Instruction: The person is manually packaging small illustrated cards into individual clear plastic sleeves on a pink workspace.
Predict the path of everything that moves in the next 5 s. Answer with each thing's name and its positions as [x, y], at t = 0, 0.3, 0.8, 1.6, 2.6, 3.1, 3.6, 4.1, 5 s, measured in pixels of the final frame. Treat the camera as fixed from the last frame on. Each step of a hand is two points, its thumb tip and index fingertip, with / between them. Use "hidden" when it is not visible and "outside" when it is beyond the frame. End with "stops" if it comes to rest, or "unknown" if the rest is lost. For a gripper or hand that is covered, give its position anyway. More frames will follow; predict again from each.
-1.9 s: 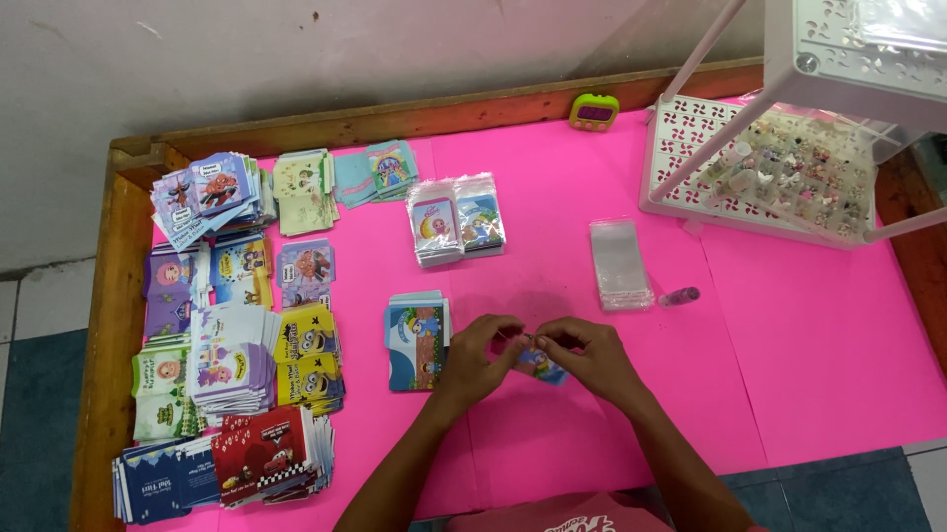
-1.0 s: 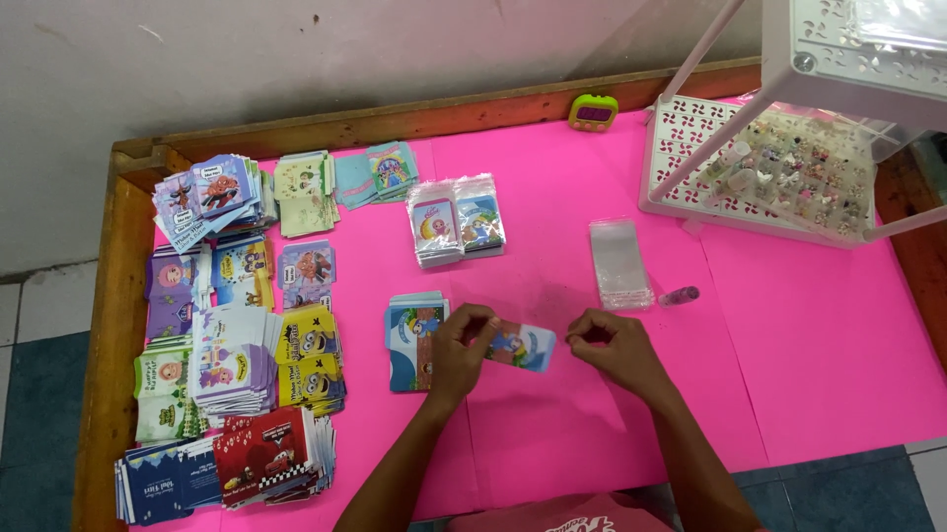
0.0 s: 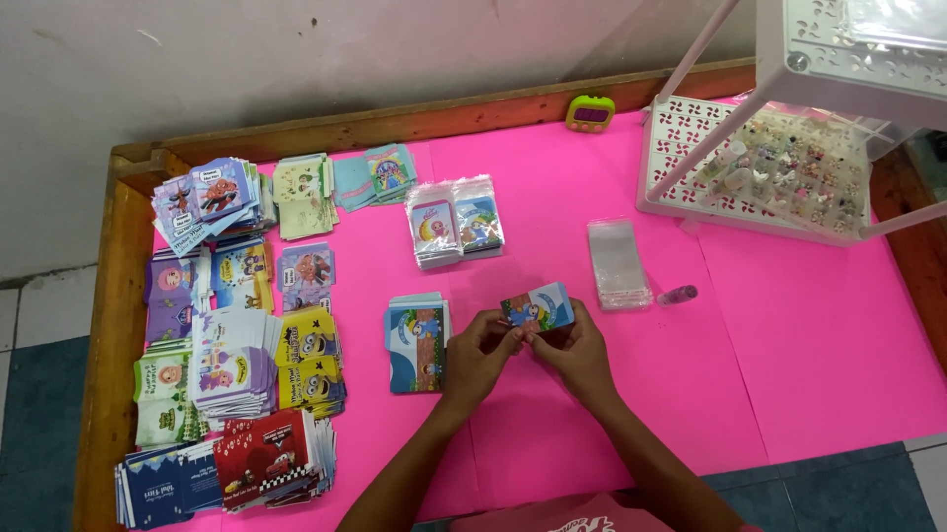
folded blue cartoon card: [537, 310] [535, 308] [542, 338] [524, 355] [527, 364] [522, 373] [540, 357] [525, 375] [536, 345]
left hand: [521, 329]/[513, 322] [514, 329]/[509, 315] [513, 338]/[512, 333] [506, 324]/[507, 332] [523, 344]/[518, 327] [516, 342]/[517, 343] [520, 336]/[515, 328] [518, 335]/[519, 340] [516, 336]/[522, 327]
right hand: [524, 341]/[544, 307] [543, 332]/[564, 298] [574, 308]/[575, 287] [540, 344]/[537, 344] [533, 347]/[529, 340] [531, 348]/[536, 349] [542, 337]/[536, 332] [533, 354]/[533, 361] [583, 312]/[584, 309]

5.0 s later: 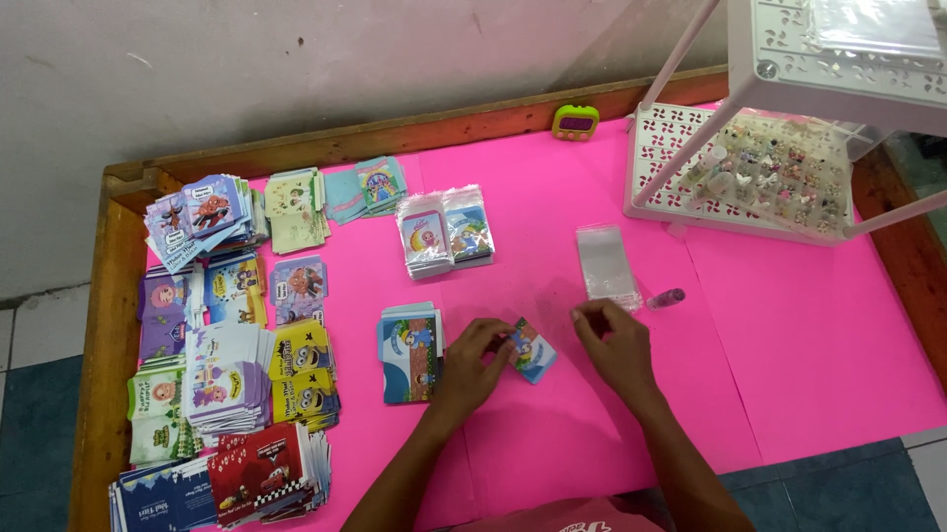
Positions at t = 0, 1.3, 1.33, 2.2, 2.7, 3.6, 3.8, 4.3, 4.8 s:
folded blue cartoon card: [528, 350] hidden hidden [535, 331] [558, 312] [526, 328] stops
clear plastic sleeve: [607, 267] [513, 312] [512, 312] [495, 312] [498, 303] [472, 301] [485, 300] [495, 309] [501, 303]
left hand: [508, 342]/[514, 333] [498, 334]/[509, 316] [497, 333]/[507, 315] [473, 320]/[481, 311] [484, 323]/[475, 305] [487, 323]/[478, 300] [486, 325]/[477, 302] [499, 328]/[493, 305] [511, 340]/[502, 309]
right hand: [574, 317]/[575, 313] [503, 369]/[500, 334] [506, 368]/[504, 334] [526, 338]/[539, 312] [571, 319]/[583, 300] [536, 332]/[544, 305] [533, 333]/[538, 307] [531, 332]/[533, 305] [533, 330]/[552, 287]

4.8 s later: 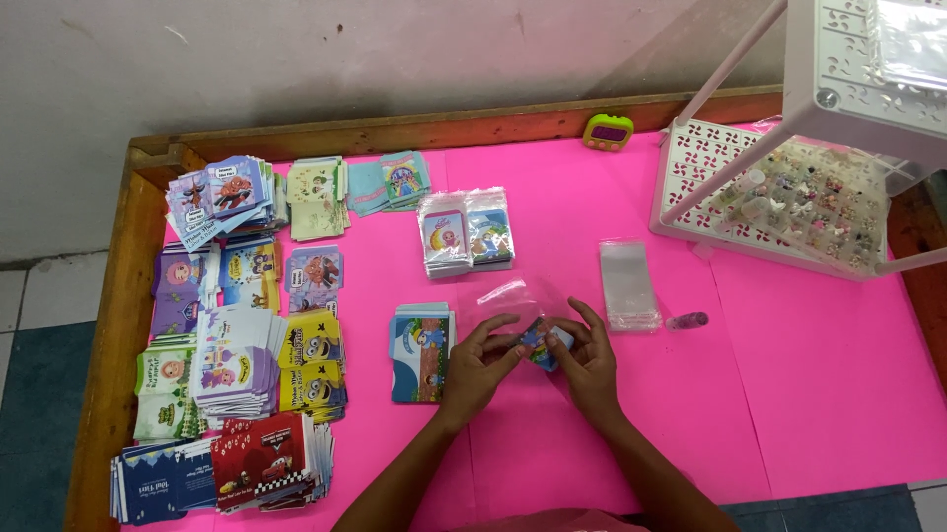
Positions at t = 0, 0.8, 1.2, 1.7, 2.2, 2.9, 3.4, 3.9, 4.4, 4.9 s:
folded blue cartoon card: [545, 343] [535, 326] [532, 326] [537, 329] [532, 326] [534, 324] [531, 323] [529, 326] [530, 326] [525, 334]
clear plastic sleeve: [518, 310] [528, 319] [525, 317] [534, 323] [530, 323] [534, 324] [531, 323] [532, 329] stops
left hand: [526, 350]/[518, 317] [507, 328]/[505, 319] [521, 336]/[519, 334] [532, 345]/[528, 341] [523, 341]/[522, 338] [519, 342]/[522, 330] [516, 339]/[512, 336] [510, 337]/[511, 332] [509, 332]/[510, 327] [501, 332]/[501, 321]
right hand: [549, 341]/[571, 299] [556, 336]/[564, 319] [550, 340]/[567, 319] [544, 343]/[565, 309] [548, 346]/[565, 311] [548, 347]/[560, 314] stops

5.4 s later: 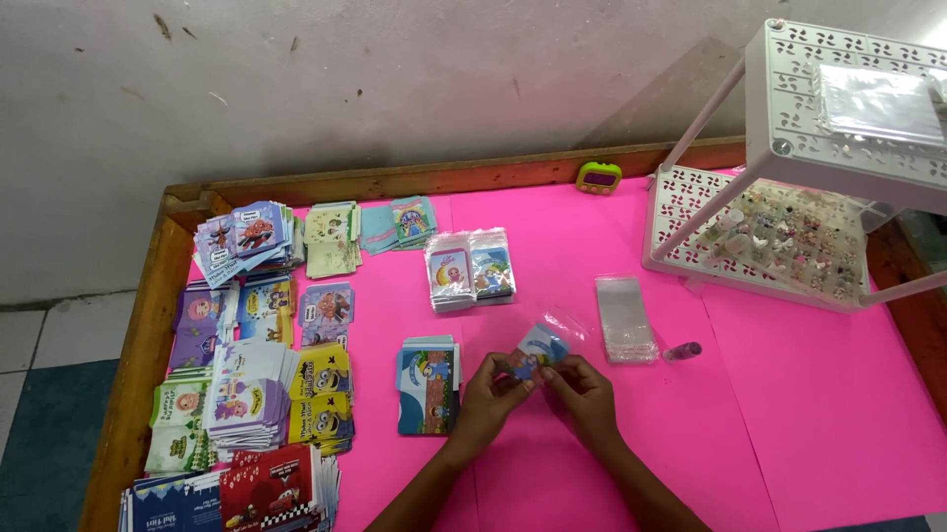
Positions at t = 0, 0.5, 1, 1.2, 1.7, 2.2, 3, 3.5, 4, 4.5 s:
folded blue cartoon card: [539, 355] [538, 365] [536, 369] [529, 363] [533, 351] [544, 321] [488, 273] stops
clear plastic sleeve: [543, 347] [538, 354] [536, 359] [529, 353] [534, 342] [544, 314] [487, 265] stops
left hand: [533, 383]/[518, 371] [518, 372]/[516, 366] [520, 374]/[516, 371] [512, 368]/[510, 364] [517, 373]/[511, 355] [519, 373]/[511, 376] [524, 382]/[519, 391] [525, 384]/[521, 391] [525, 384]/[519, 393] [509, 378]/[505, 381]
right hand: [547, 375]/[548, 371] [554, 373]/[550, 367] [552, 372]/[549, 370] [545, 374]/[541, 368] [555, 370]/[553, 361] [556, 346]/[564, 331] [500, 285]/[512, 280] [484, 303]/[486, 269] [487, 303]/[484, 280] [503, 331]/[502, 306]

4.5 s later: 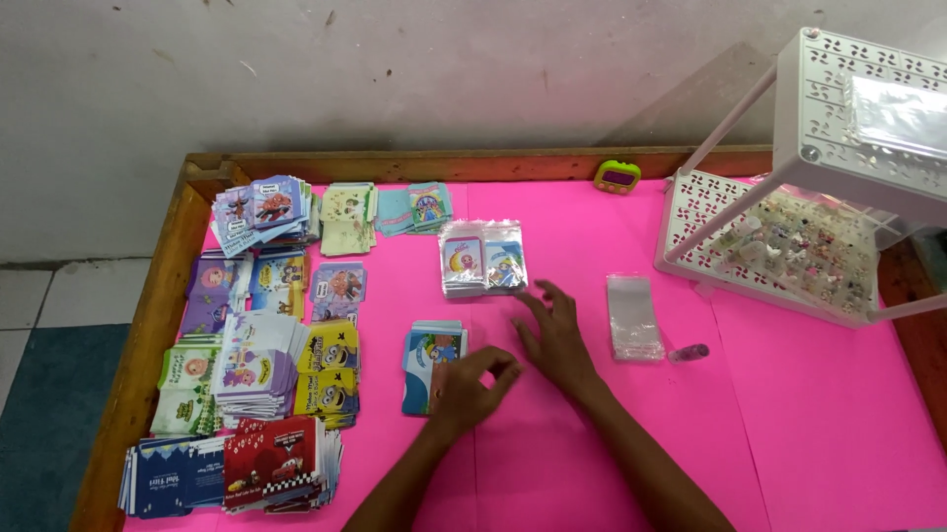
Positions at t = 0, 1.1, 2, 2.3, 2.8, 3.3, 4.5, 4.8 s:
unfolded blue cartoon card with white back: [431, 372] [434, 370] [528, 364] stops
small purple glue stick: [690, 353] [690, 353] [696, 350] [625, 371] [562, 399] [563, 398] [571, 394] [544, 408]
left hand: [521, 364]/[517, 367] [433, 326]/[440, 318] [538, 399]/[544, 382] [542, 393]/[547, 374] [524, 375]/[529, 365] [523, 376]/[528, 366] [528, 383]/[533, 371] [528, 384]/[532, 372]
right hand: [516, 319]/[516, 294] [535, 377]/[534, 371] [678, 348]/[699, 346] [602, 373]/[617, 359] [553, 402]/[555, 388] [553, 400]/[558, 387] [557, 392]/[562, 383] [531, 407]/[537, 399]

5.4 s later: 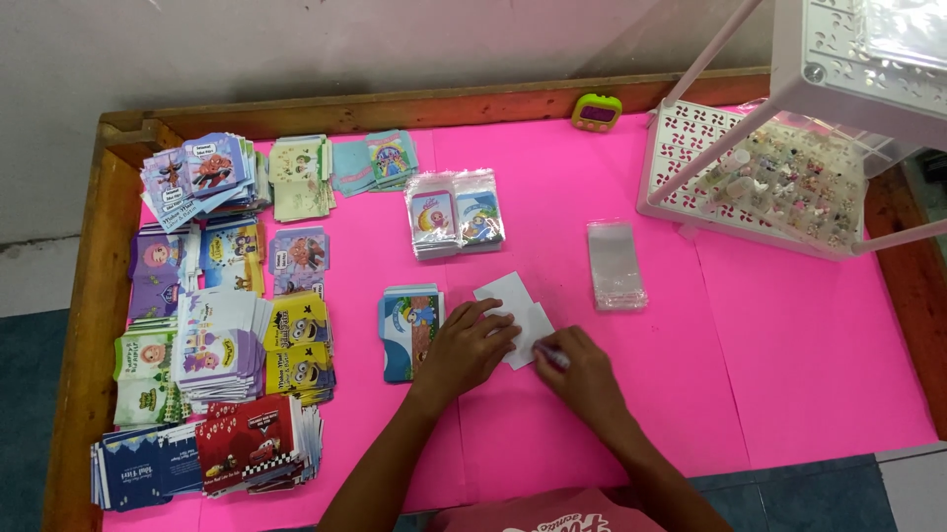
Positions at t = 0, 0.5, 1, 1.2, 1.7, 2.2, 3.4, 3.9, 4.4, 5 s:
small purple glue stick: [552, 355] [550, 323] [557, 344] [536, 366] [539, 360] [548, 323] [556, 349] [549, 322] [545, 317] [532, 378]
right hand: [534, 355]/[543, 346] [535, 323]/[546, 316] [547, 343]/[551, 335] [526, 366]/[532, 362] [526, 361]/[533, 353] [534, 322]/[543, 317] [543, 352]/[549, 345] [534, 321]/[544, 316] [532, 314]/[540, 311] [517, 377]/[527, 373]

